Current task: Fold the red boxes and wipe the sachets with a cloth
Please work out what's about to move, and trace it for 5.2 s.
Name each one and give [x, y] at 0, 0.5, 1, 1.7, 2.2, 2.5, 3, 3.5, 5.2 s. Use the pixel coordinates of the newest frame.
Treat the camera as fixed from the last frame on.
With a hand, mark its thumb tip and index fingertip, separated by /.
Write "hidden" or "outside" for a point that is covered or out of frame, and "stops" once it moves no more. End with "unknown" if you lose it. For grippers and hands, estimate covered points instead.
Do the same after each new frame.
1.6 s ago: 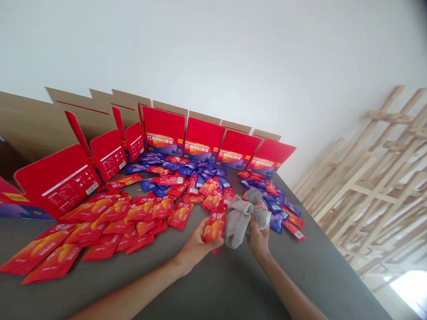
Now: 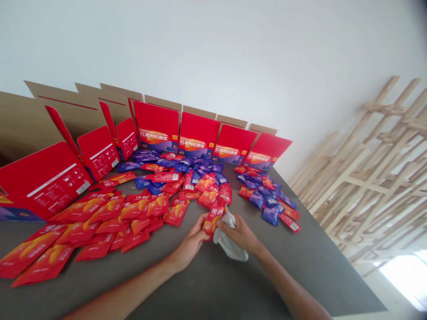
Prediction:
gray cloth: [230, 240] [250, 208] [261, 190] [231, 230] [226, 228] [214, 238] [242, 215] [214, 237] [257, 184]
red sachet: [157, 206] [157, 206] [157, 206] [156, 203] [200, 224] [200, 227] [210, 237] [202, 216] hidden
left hand: [210, 238]/[215, 217] [214, 238]/[217, 220] [215, 236]/[219, 223] [166, 205]/[155, 192] [199, 220]/[202, 204] [201, 222]/[207, 212] [218, 230]/[215, 222] [204, 215]/[208, 214] [194, 211]/[196, 200]

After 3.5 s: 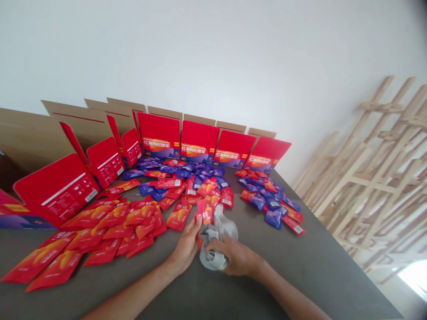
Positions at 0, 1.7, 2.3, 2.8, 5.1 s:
gray cloth: [217, 241] [258, 187] [227, 226] [216, 230] [229, 235]
red sachet: [179, 217] hidden [188, 220] [206, 231] [211, 216]
left hand: [206, 219]/[210, 218] [196, 215]/[199, 204] [190, 224]/[182, 207] [203, 228]/[206, 215] [201, 220]/[209, 211]
right hand: [217, 263]/[206, 253] [257, 173]/[258, 174] [224, 219]/[225, 217] [212, 239]/[213, 234] [225, 229]/[222, 224]

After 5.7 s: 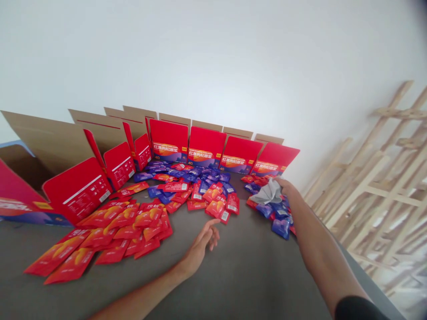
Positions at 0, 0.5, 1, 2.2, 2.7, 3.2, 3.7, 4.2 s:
gray cloth: [268, 193] [257, 199] [231, 238] [219, 245] [234, 220] [217, 235] [226, 225] [234, 248]
red sachet: [218, 211] [218, 211] [218, 211] [212, 216] [212, 236] [202, 220] [212, 244] [209, 223]
left hand: [213, 227]/[222, 223] [193, 216]/[198, 207] [211, 210]/[211, 213] [211, 219]/[217, 224] [214, 220]/[219, 223] [208, 214]/[213, 226] [212, 221]/[221, 220] unknown
right hand: [272, 169]/[272, 170] [255, 183]/[256, 185] [225, 235]/[220, 232] [211, 258]/[210, 253] [230, 217]/[231, 214] [208, 259]/[203, 255] [220, 230]/[218, 224] [219, 226]/[222, 229]

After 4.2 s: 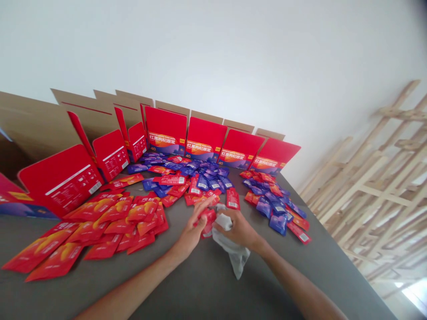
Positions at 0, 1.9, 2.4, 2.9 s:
gray cloth: [232, 244] [230, 215] [210, 208] [211, 223]
red sachet: hidden [203, 210] [194, 218] [194, 223]
right hand: [216, 222]/[220, 224] [211, 194]/[212, 194] [198, 217]/[197, 209] [197, 222]/[193, 215]

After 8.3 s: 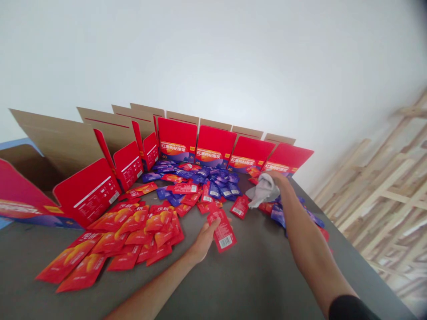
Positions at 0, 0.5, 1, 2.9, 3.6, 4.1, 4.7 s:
gray cloth: hidden hidden [277, 206] [223, 246] [229, 224] [234, 231] [274, 249]
red sachet: [222, 230] [223, 232] [223, 232] hidden [209, 225] [224, 238] [263, 203]

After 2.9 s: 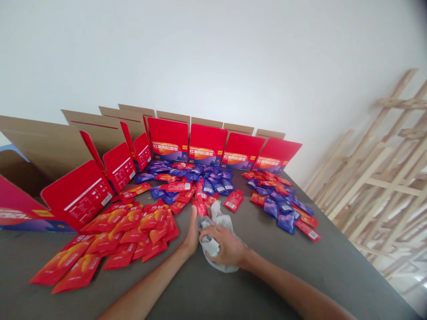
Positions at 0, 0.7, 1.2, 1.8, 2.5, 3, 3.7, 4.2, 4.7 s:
gray cloth: [218, 238] [222, 218] [227, 224] [265, 237] [307, 209] [272, 248] [255, 231] [238, 252] [228, 253]
red sachet: hidden [204, 220] [218, 231] [253, 195] hidden hidden hidden hidden hidden
red sachet: [234, 201] [234, 201] [234, 201] [234, 201] [234, 201] [234, 201] [234, 197] [210, 224] [210, 218]
right hand: [209, 251]/[201, 241] [208, 242]/[200, 234] [221, 216]/[218, 206] [261, 204]/[263, 206] [285, 202]/[280, 195] [249, 215]/[251, 214] [236, 206]/[233, 203] [218, 252]/[213, 248] [217, 252]/[213, 239]

